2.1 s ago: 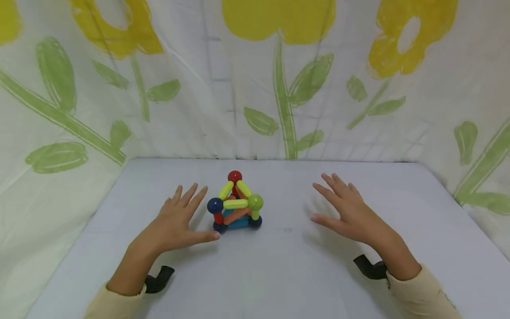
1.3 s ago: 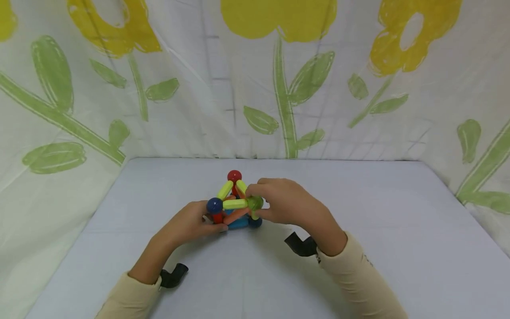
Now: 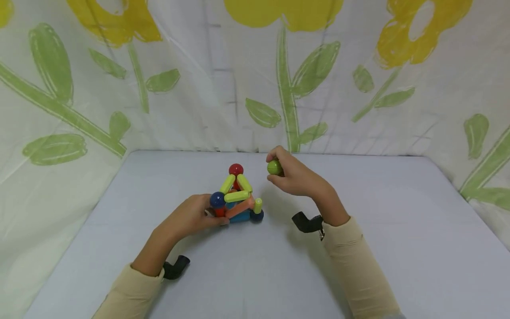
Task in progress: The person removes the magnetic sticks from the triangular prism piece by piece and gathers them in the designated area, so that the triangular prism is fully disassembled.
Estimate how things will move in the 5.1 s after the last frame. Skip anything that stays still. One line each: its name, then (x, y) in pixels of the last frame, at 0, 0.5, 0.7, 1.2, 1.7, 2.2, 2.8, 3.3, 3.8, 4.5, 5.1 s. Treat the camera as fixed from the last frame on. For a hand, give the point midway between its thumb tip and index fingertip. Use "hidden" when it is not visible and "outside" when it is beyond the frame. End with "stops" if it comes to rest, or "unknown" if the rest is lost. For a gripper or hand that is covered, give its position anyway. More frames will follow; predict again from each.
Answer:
short lime magnetic stick: (258, 206) (258, 206) (258, 206) (258, 206) (258, 206) (264, 201) (273, 208) (302, 193) (306, 185) stops
right hand: (266, 170) (274, 167) (276, 171) (276, 169) (279, 172) (260, 205) (275, 209) (304, 195) (306, 186) (270, 175) (240, 189)

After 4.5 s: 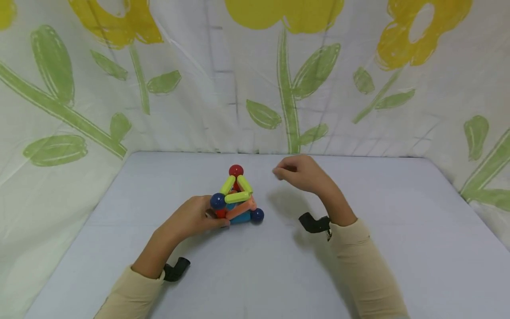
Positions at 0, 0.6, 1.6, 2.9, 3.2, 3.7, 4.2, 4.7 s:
short lime magnetic stick: (245, 184) (243, 185) (304, 196) (310, 191) stops
short lime magnetic stick: (237, 198) (237, 198) (237, 198) (237, 198) (237, 198) (237, 197) (238, 199) (248, 204)
right hand: (271, 176) (241, 190) (303, 196) (279, 181) (240, 197) (231, 202) (233, 204) (245, 209)

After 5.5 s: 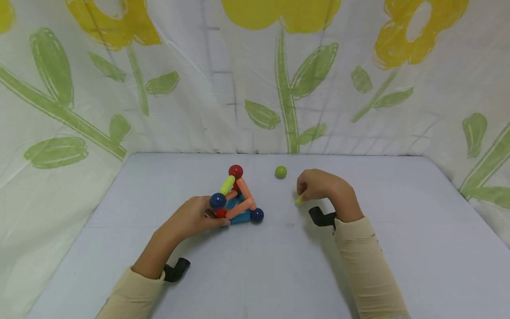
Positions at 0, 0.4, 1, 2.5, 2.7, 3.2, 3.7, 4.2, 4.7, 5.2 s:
short lime magnetic stick: (300, 198) (311, 200) (311, 196) stops
long orange magnetic stick: (239, 208) (239, 208) (239, 208) (239, 210) (239, 212) (270, 200) (330, 181) (337, 187) stops
right hand: (298, 200) (306, 199) (309, 194) (237, 214) (239, 217) (271, 199) (332, 182) (339, 187) (339, 185) (308, 185)

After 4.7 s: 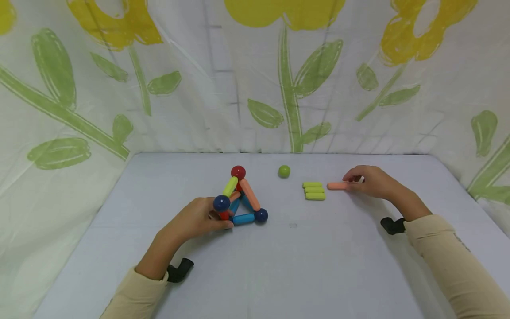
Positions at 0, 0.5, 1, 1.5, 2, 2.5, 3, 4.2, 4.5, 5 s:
long orange magnetic stick: (249, 195) (249, 195) (249, 195) (249, 190) (248, 190) (250, 194) (265, 191) (336, 212) (345, 202) (340, 193)
right hand: (343, 185) (312, 185) (254, 201) (240, 194) (241, 195) (244, 199) (261, 193) (340, 210) (346, 204) (342, 194)

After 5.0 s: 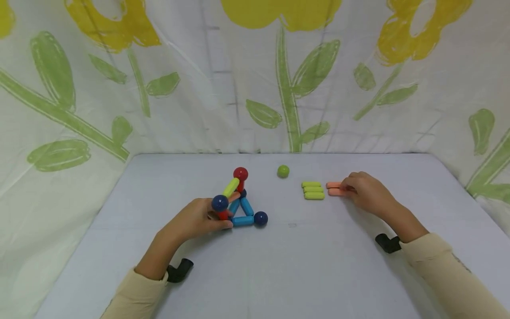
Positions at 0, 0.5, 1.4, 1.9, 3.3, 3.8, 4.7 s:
red magnetic ball: (241, 175) (241, 175) hidden hidden (298, 160) (296, 166) (295, 170)
right hand: (340, 193) (321, 185) (232, 183) (230, 186) (290, 161) (289, 171) (232, 186)

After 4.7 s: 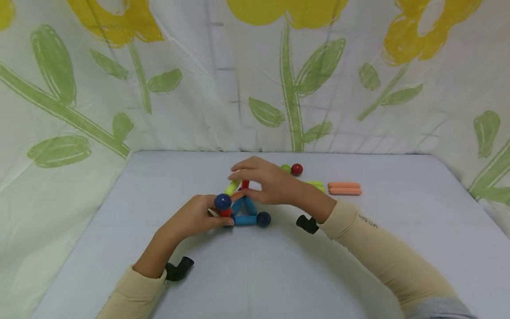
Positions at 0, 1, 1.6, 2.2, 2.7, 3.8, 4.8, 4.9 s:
short lime magnetic stick: (233, 186) (265, 195) (305, 213) (316, 206) (314, 203) (321, 202) stops
short red magnetic stick: (245, 184) (245, 184) (245, 184) (245, 184) (245, 184) (255, 192) (277, 203) (279, 206)
right hand: (234, 186) (259, 197) (306, 213) (319, 209) (314, 205) (249, 194) (272, 208) (275, 211)

